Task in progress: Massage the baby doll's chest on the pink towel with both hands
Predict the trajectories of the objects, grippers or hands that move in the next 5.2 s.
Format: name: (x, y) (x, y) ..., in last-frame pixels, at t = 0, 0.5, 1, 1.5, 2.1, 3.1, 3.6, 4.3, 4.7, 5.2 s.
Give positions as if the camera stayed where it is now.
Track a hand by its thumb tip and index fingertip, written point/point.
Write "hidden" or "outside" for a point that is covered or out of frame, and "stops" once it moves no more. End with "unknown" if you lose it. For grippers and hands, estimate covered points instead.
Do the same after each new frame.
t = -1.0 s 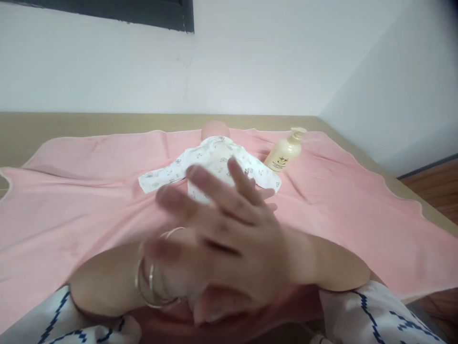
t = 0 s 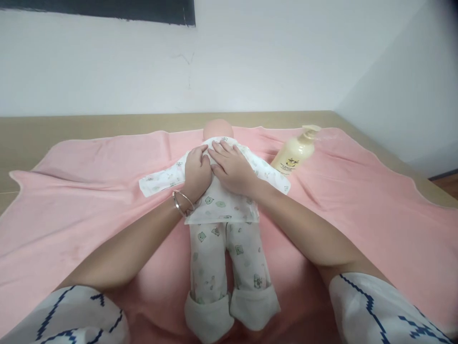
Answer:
left hand: (204, 156)/(210, 147) (203, 158)/(210, 149) (202, 159)/(211, 149) (203, 159)/(212, 149) (214, 158)/(211, 147) (216, 160)/(218, 158) (210, 155)/(214, 154) (214, 158)/(219, 160) (215, 159)/(211, 148) (214, 161)/(211, 150)
right hand: (215, 163)/(208, 149) (212, 179)/(213, 157) (218, 165)/(222, 148) (222, 163)/(225, 146) (222, 158)/(228, 141) (226, 157)/(225, 154) (223, 165)/(228, 152) (224, 159)/(228, 156) (224, 156)/(226, 151) (223, 158)/(225, 144)

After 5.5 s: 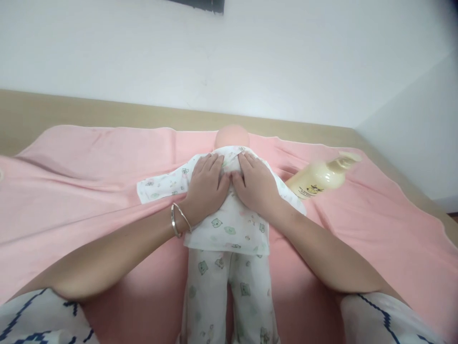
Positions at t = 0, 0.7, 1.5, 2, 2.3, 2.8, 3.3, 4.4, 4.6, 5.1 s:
left hand: (226, 173)/(223, 159) (229, 175)/(222, 159) (229, 179)/(229, 169) (221, 166)/(221, 165) (225, 172)/(223, 164) (224, 171)/(227, 174) (225, 170)/(223, 157) stops
right hand: (237, 170)/(239, 155) (239, 176)/(240, 162) (236, 173)/(240, 154) (233, 193)/(231, 170) (234, 172)/(240, 155) (232, 187)/(230, 169) (235, 172)/(233, 156) (234, 183)/(237, 169) (238, 172)/(235, 170) (239, 178)/(236, 173)

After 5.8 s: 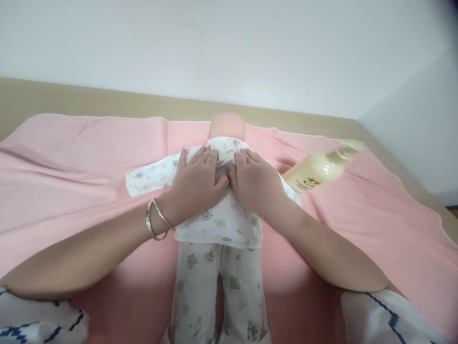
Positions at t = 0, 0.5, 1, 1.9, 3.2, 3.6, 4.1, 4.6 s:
left hand: (223, 169)/(218, 155) (223, 167)/(215, 159) (221, 166)/(217, 152) (223, 165)/(216, 148) (218, 156)/(219, 152) (223, 175)/(225, 161) (218, 162)/(216, 146) (217, 167)/(224, 168)
right hand: (233, 165)/(234, 161) (233, 158)/(233, 159) (232, 178)/(230, 159) (231, 162)/(234, 143) (225, 175)/(224, 155) (230, 161)/(238, 143) (228, 170)/(231, 151) (228, 172)/(233, 152)

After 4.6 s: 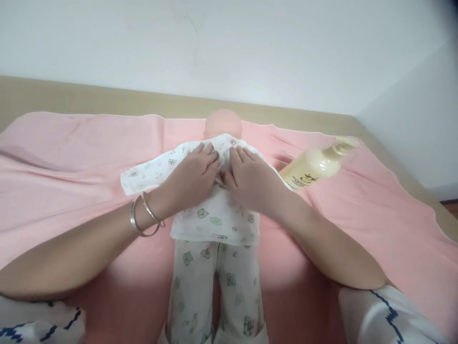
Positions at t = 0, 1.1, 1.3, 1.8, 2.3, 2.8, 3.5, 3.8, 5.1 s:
baby doll in white patterned pajamas: (217, 218) (217, 220) (217, 219) (218, 219) (217, 219) (218, 219) (217, 207) (218, 203) (217, 214)
left hand: (213, 165)/(221, 166) (215, 159)/(212, 144) (215, 159)/(213, 144) (216, 166)/(216, 155) (209, 155)/(215, 153) (217, 173)/(222, 157) (214, 156)/(215, 145) (214, 155)/(215, 144) (210, 178)/(219, 171)
right hand: (224, 170)/(230, 150) (224, 164)/(227, 144) (224, 163)/(228, 143) (226, 162)/(236, 141) (227, 176)/(236, 156) (229, 156)/(234, 146) (224, 152)/(231, 141) (225, 153)/(230, 141) unknown

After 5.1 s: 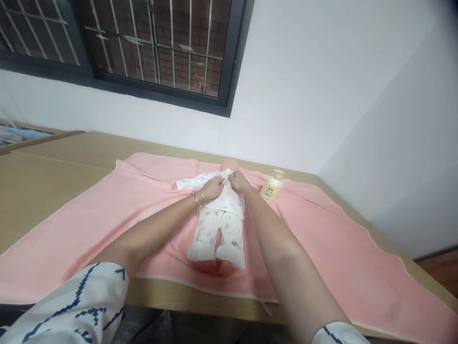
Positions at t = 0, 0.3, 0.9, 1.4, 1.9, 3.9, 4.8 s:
left hand: (222, 184)/(227, 184) (226, 172)/(226, 178) (215, 173)/(221, 174) (205, 172)/(197, 161) (209, 192)/(212, 186) unknown

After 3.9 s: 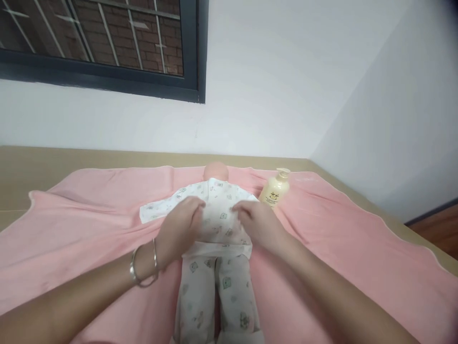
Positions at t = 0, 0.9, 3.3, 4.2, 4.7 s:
right hand: (242, 215)/(229, 219) (231, 186)/(233, 191) (277, 157)/(268, 164) (261, 156)/(266, 178) (259, 145)/(259, 148)

